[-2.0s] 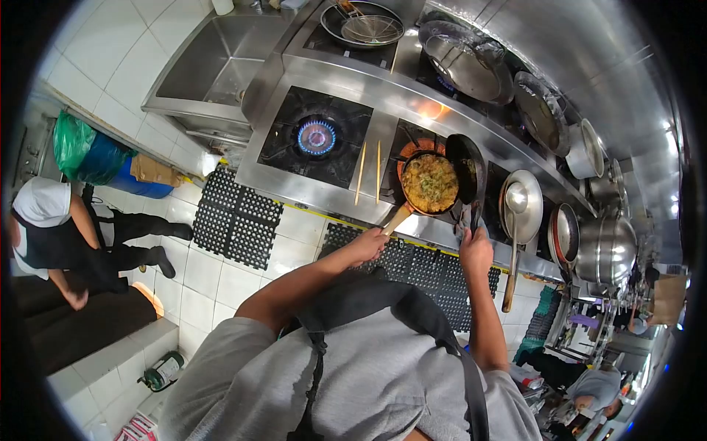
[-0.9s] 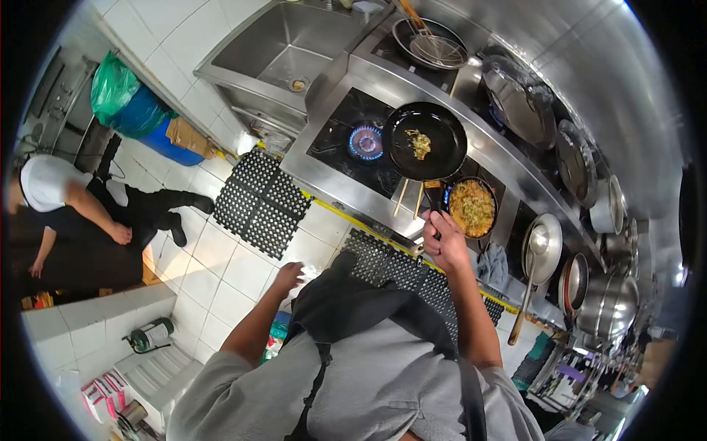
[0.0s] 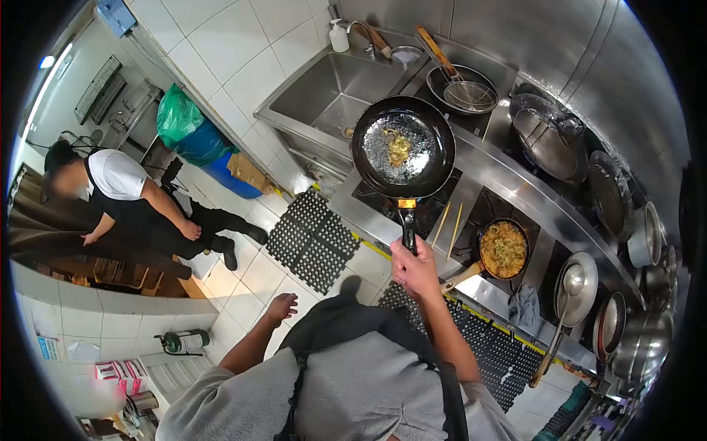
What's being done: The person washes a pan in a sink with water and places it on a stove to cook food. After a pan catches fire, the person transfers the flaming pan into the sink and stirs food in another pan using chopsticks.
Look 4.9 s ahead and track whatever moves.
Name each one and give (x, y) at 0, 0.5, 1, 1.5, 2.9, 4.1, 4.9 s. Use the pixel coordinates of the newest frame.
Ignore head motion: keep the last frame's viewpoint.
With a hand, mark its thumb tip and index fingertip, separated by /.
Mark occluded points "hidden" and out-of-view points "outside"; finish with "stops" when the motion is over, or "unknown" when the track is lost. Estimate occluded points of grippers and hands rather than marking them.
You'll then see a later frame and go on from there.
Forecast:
black frying pan with black handle: (402, 147) (323, 92) (317, 81) (310, 56) (325, 75) (320, 69) (326, 64)
soapy scouring sponge: (405, 55) (405, 55) (405, 55) (405, 55) (405, 55) (318, 58) (331, 51)
left hand: (293, 296)/(297, 299) (271, 224)/(274, 230) (294, 132)/(306, 139) (288, 90)/(290, 93) (305, 93)/(302, 97) (298, 86)/(296, 91) (299, 81)/(300, 88)
right hand: (396, 244)/(399, 253) (301, 160)/(309, 165) (288, 138)/(293, 140) (268, 119)/(279, 118) (367, 43)/(370, 41) (323, 54)/(319, 56) (334, 57)/(335, 57)

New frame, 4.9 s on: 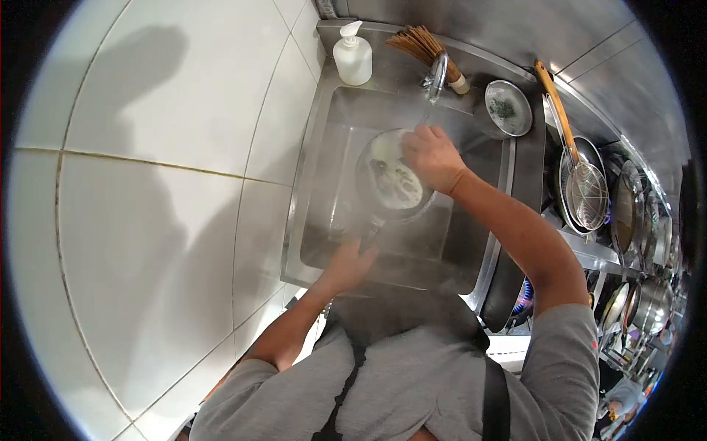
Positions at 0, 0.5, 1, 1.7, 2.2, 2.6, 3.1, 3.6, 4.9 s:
black frying pan with black handle: (395, 174) (402, 177) (388, 171) (405, 150) (401, 141) (369, 143) (371, 144) (336, 135) (376, 148)
soapy scouring sponge: (407, 149) hidden hidden (492, 106) (492, 106) (492, 106) (492, 106) (506, 106) (374, 136)
left hand: (376, 253)/(370, 247) (382, 250)/(373, 245) (385, 235)/(381, 238) (392, 206)/(384, 200) (391, 209)/(383, 206) (354, 213)/(345, 211) (355, 217)/(347, 216) (334, 228)/(321, 223) (368, 222)/(357, 221)
right hand: (414, 162)/(413, 158) (400, 171)/(400, 163) (521, 96)/(522, 99) (405, 136)/(399, 131) (380, 171)/(383, 155) (416, 126)/(404, 122) (408, 123)/(399, 118) (502, 110)/(509, 96) (368, 156)/(367, 149)

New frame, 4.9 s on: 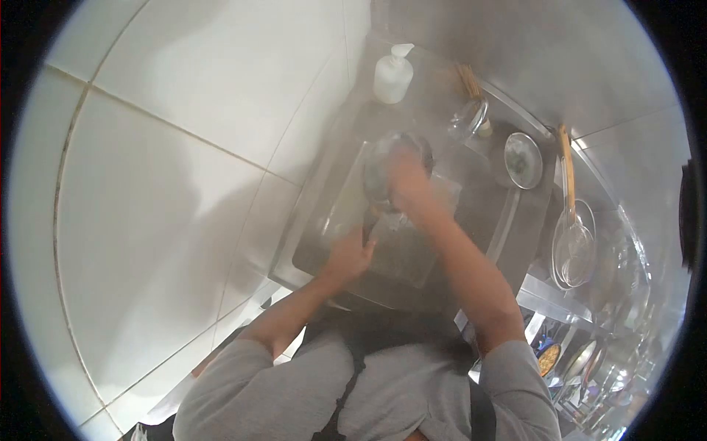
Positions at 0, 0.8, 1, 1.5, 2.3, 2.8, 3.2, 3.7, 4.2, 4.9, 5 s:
black frying pan with black handle: (395, 171) (392, 182) (396, 193) (417, 168) (430, 186) (379, 139) (380, 140) (384, 141) (378, 98) (523, 358) (513, 366)
soapy scouring sponge: (398, 160) (445, 181) (514, 155) (519, 161) stops
left hand: (373, 241)/(360, 237) (366, 247)/(352, 240) (361, 249)/(352, 244) (386, 213)/(377, 198) (398, 237)/(390, 232) (356, 206)/(345, 208) (355, 199)/(344, 200) (325, 192)/(326, 179) (363, 199)/(345, 200) (469, 404)/(461, 401) (471, 403)/(463, 400)
right hand: (389, 178)/(389, 171) (449, 198)/(445, 191) (509, 178)/(511, 172) (441, 145)/(435, 141) (431, 154)/(417, 157) (446, 123)/(433, 129) (431, 186)/(435, 181) (452, 145)/(452, 126) (419, 287)/(435, 262) (403, 419)/(401, 414) (401, 432)/(400, 427)

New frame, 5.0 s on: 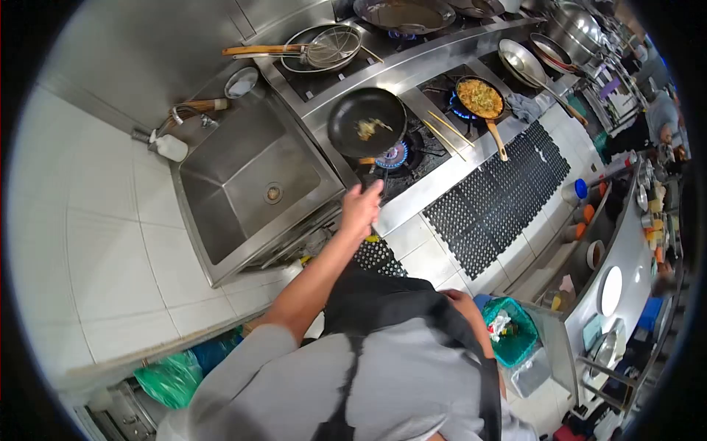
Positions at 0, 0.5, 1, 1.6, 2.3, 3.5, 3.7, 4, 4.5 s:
black frying pan with black handle: (367, 122) (389, 139) stops
left hand: (380, 182)/(374, 192) (422, 177)/(417, 184) (423, 234)/(419, 245) (420, 211)/(418, 218) (504, 298)/(498, 302) (481, 307)/(475, 309) (483, 302)/(475, 303) (488, 298)/(482, 299) (479, 293)/(476, 293)
right hand: (442, 296)/(442, 296) (521, 307)/(518, 309) (567, 228)/(566, 232) (576, 220)/(575, 223) (502, 132)/(498, 144) (509, 131)/(511, 141) (506, 130)/(508, 140) (509, 123)/(512, 134) (537, 195)/(535, 196)

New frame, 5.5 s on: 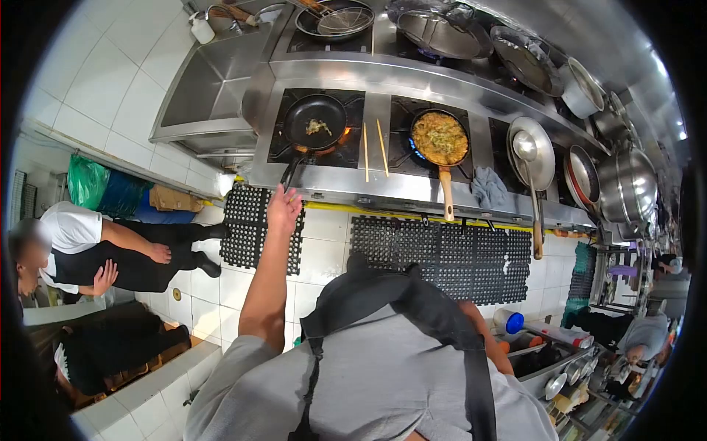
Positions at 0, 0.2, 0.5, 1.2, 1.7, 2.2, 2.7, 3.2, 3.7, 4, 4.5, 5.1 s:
left hand: (282, 187)/(288, 190) (294, 233)/(298, 236) (300, 324)/(296, 319) (293, 318)/(292, 314) (293, 315)/(292, 312) (301, 321)/(300, 319) (297, 315)/(297, 313) (295, 316)/(295, 314) (320, 309)/(319, 311) (311, 277)/(312, 277) (313, 310)/(313, 312) (308, 285)/(311, 285)
right hand: (451, 301)/(448, 302) (460, 237)/(453, 246) (435, 184)/(431, 193) (464, 189)/(464, 199) (424, 176)/(419, 187) (442, 164)/(440, 174) (434, 182)/(428, 195) (443, 200)/(432, 211) (441, 285)/(441, 286) (433, 251)/(432, 256) (435, 280)/(437, 283) (429, 276)/(429, 277)

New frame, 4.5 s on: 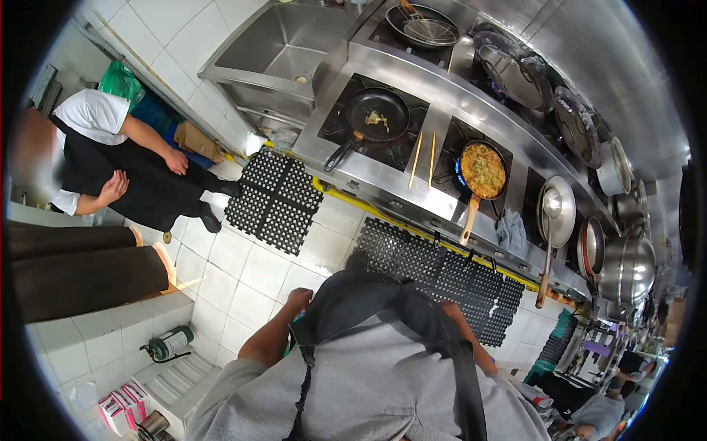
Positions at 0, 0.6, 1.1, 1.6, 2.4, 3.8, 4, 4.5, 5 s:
left hand: (311, 295)/(310, 298) (317, 269)/(319, 270) (348, 224)/(334, 211) (365, 204)/(347, 183) (317, 290)/(316, 287) (336, 283)/(338, 277) (334, 281)/(336, 274) (323, 293)/(323, 288) (333, 280)/(333, 282)
right hand: (437, 301)/(437, 304) (434, 295)/(433, 296) (459, 329)/(457, 330) (447, 359)/(445, 359) (443, 321)/(444, 318) (451, 304)/(449, 306) (450, 301)/(449, 304) (445, 314)/(444, 309) (451, 305)/(450, 308)

